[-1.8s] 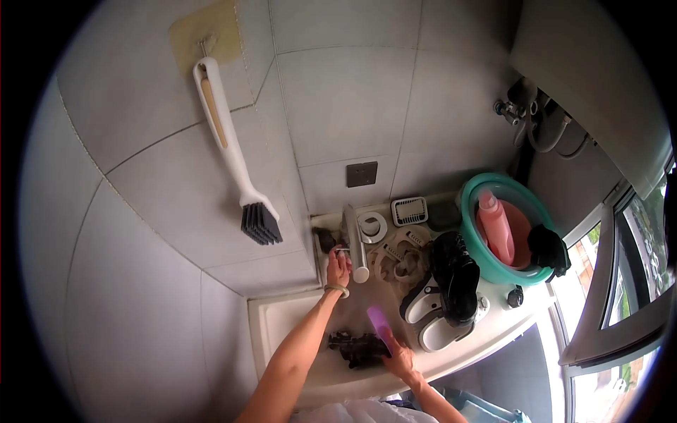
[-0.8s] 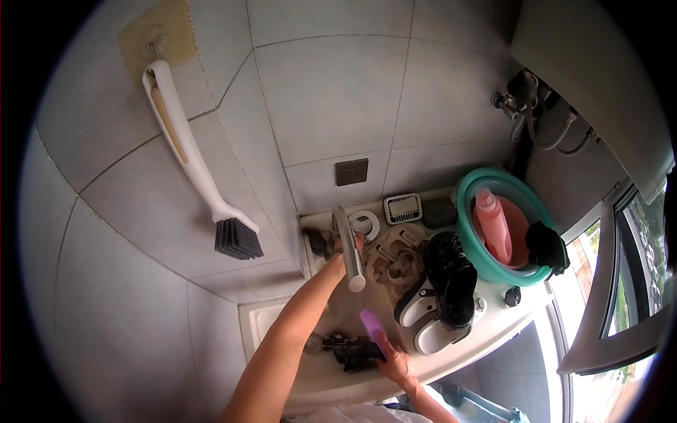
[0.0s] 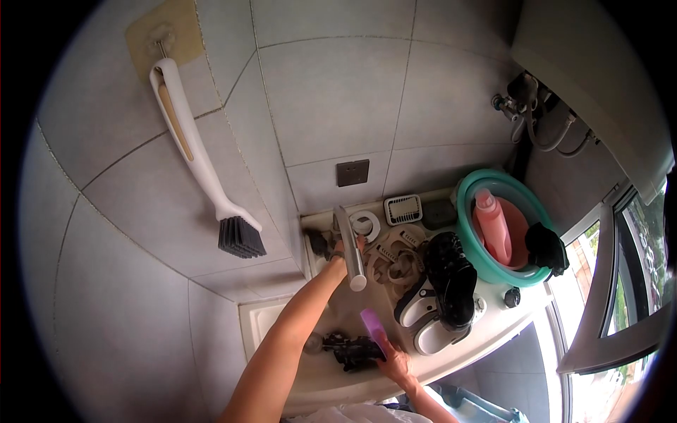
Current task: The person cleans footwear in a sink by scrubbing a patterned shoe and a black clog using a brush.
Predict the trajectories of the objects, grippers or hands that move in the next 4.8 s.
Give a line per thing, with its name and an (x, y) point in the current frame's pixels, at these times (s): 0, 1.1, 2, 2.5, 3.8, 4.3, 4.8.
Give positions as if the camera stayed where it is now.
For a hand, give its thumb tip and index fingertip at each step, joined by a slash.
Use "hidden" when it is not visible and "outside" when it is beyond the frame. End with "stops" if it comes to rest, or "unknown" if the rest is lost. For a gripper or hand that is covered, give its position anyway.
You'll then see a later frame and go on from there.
black clog: (355, 352) (356, 351) (349, 340) (355, 328) (336, 319) (339, 325) (338, 325)
purple scrub brush: (377, 331) (376, 330) (351, 291) (379, 315) hidden hidden hidden
left hand: (349, 244)/(355, 236) (358, 244)/(358, 238) (360, 315)/(349, 296) (342, 296)/(352, 302) (339, 307)/(348, 304) (342, 315)/(350, 317) (342, 314)/(349, 316)
right hand: (377, 361)/(382, 333) (375, 358)/(380, 329) (360, 308)/(358, 291) (383, 333)/(383, 316) (367, 257)/(365, 251) (362, 234)/(356, 241) (362, 234)/(356, 242)

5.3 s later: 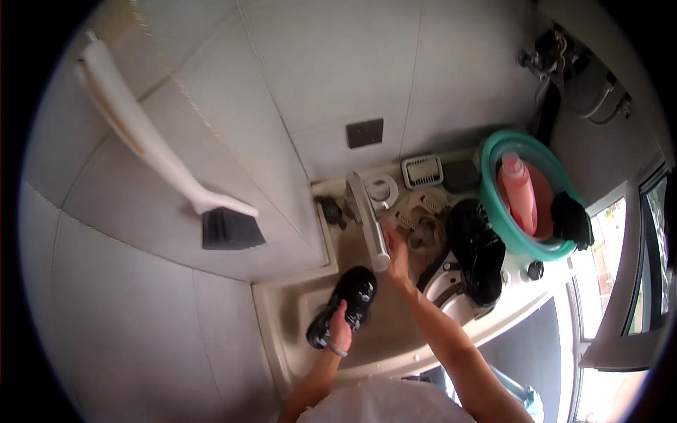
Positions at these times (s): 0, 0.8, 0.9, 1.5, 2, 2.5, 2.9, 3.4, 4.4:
black clog: (344, 305) (328, 308) (330, 309) (353, 303) (363, 289) (365, 291) (343, 298) stops
purple scrub brush: hidden (361, 312) (361, 312) (386, 291) (379, 298) (382, 285) (383, 275) (376, 304) (378, 304)
left hand: (342, 301)/(353, 297) (325, 310)/(337, 309) (327, 313)/(337, 313) (356, 295)/(371, 288) (346, 287)/(369, 279) (354, 292)/(373, 284) (354, 289)/(366, 282) (377, 310)/(378, 301) (372, 304)/(372, 296)
right hand: (383, 232)/(379, 229) (365, 276)/(371, 265) (368, 279)/(372, 268) (377, 291)/(372, 274) (373, 307)/(367, 289) (377, 297)/(374, 276) (380, 287)/(379, 266) (368, 306)/(369, 286) (371, 303)/(374, 282)

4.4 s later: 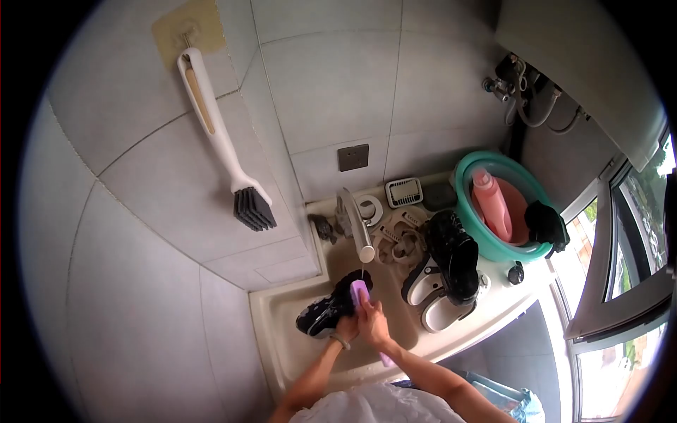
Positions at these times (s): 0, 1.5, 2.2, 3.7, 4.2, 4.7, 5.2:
black clog: (333, 305) (351, 302) (352, 285) (340, 304) (362, 304) (360, 295) (355, 307)
purple scrub brush: (367, 310) (375, 291) (388, 296) (374, 279) (390, 318) (372, 302) (377, 316)
left hand: (361, 313)/(361, 307) (330, 287)/(357, 281) (339, 281)/(361, 274) (345, 304)/(356, 297) (381, 324)/(365, 322) (368, 318)/(365, 310) (348, 318)/(352, 310)
right hand: (361, 307)/(363, 287) (369, 295)/(373, 273) (384, 307)/(391, 280) (371, 287)/(373, 272) (390, 324)/(390, 305) (372, 309)/(373, 292) (372, 320)/(373, 305)

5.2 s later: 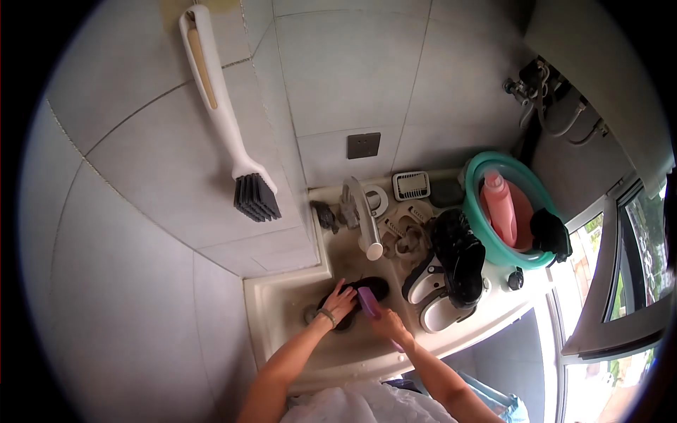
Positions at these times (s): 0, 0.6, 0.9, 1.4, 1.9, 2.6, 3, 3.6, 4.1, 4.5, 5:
black clog: (352, 299) (341, 304) (358, 317) (365, 302) (356, 288) (356, 294) (363, 296) (355, 295) (356, 292) (352, 300) (358, 302)
purple scrub brush: (374, 311) (373, 296) (381, 299) (392, 312) (389, 300) (367, 301) (378, 300) (366, 305) (382, 319) (369, 300) (365, 291)
left hand: (345, 311)/(349, 303) (347, 315)/(342, 297) (340, 323)/(342, 308) (348, 291)/(344, 274) (348, 290)/(365, 284) (351, 300)/(364, 298) (357, 301)/(368, 299) (349, 300)/(362, 298) (345, 287)/(349, 284) (352, 273)/(345, 266) (348, 269)/(358, 273)
right hand: (370, 316)/(371, 300) (372, 304)/(378, 287) (381, 310)/(385, 293) (379, 311)/(383, 315) (392, 314)/(391, 295) (366, 309)/(364, 299) (371, 299)/(371, 303) (369, 317)/(368, 316) (387, 321)/(382, 326) (380, 317)/(375, 306) (369, 315)/(369, 300)

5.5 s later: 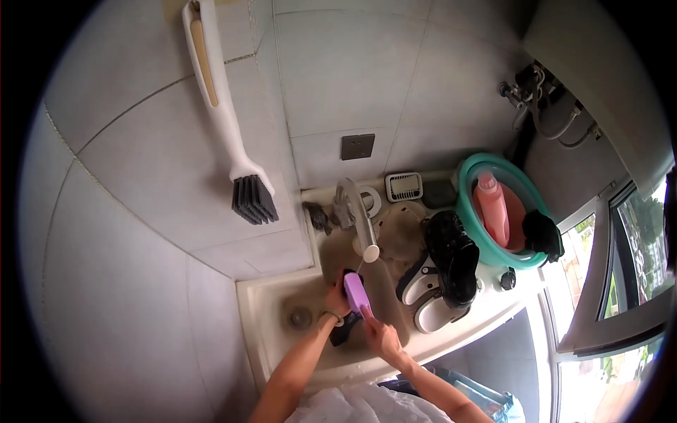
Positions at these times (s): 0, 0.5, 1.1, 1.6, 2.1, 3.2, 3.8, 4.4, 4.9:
black clog: (346, 312) (351, 309) (350, 293) (347, 306) (341, 305) (331, 304) (339, 293) (362, 298) (352, 291)
purple scrub brush: (361, 299) (361, 280) (353, 313) (360, 290) (350, 295) (361, 297) (367, 306) (363, 306) (360, 307)
left hand: (360, 296)/(338, 269) (366, 302)/(344, 270) (359, 321)/(342, 287) (347, 333)/(341, 306) (339, 332)/(332, 304) (306, 321)/(329, 308) (319, 304)/(337, 297) (359, 317)/(357, 309) (350, 314)/(350, 308)
right hand: (367, 323)/(365, 306) (366, 306)/(365, 289) (368, 329)/(361, 314) (364, 309)/(366, 306) (358, 312)/(355, 304) (368, 320)/(367, 305) (372, 326)/(372, 312) (372, 302)/(369, 304) (364, 310)/(359, 319)

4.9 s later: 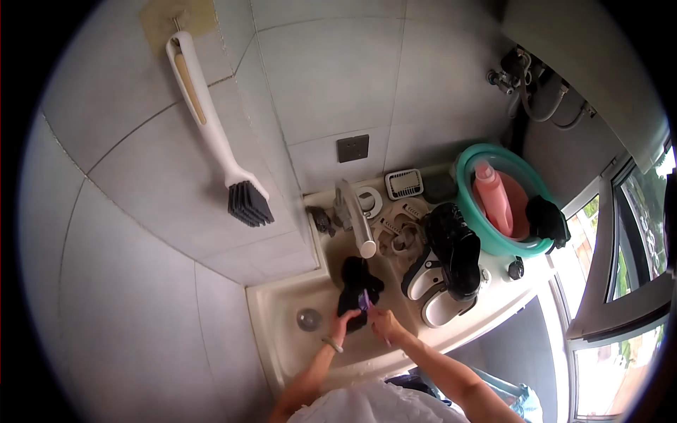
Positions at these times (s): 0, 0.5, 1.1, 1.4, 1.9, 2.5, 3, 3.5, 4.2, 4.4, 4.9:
black clog: (358, 290) (355, 293) (352, 305) (353, 305) (359, 300) (353, 298) (348, 295) (357, 290) (364, 285) (358, 288) (354, 290)
purple scrub brush: (367, 305) (364, 302) (381, 330) (394, 321) (369, 314) (368, 283) (363, 281) (383, 309) (382, 314) (380, 324) (380, 324)
left hand: (357, 312)/(357, 306) (348, 303)/(353, 302) (357, 319)/(353, 297) (362, 325)/(351, 317) (350, 296)/(364, 294) (342, 290)/(365, 287) (329, 291)/(351, 285) (333, 296)/(352, 288) (342, 284)/(356, 278) (337, 283)/(351, 278) (333, 293)/(346, 284)
right hand: (370, 307)/(367, 317) (367, 318)/(364, 310) (388, 340)/(382, 333) (401, 338)/(398, 326) (382, 333)/(378, 318) (374, 308)/(371, 297) (373, 306)/(370, 290) (386, 319)/(384, 312) (380, 322)/(378, 313) (382, 290)/(382, 281) (383, 276)/(373, 271)

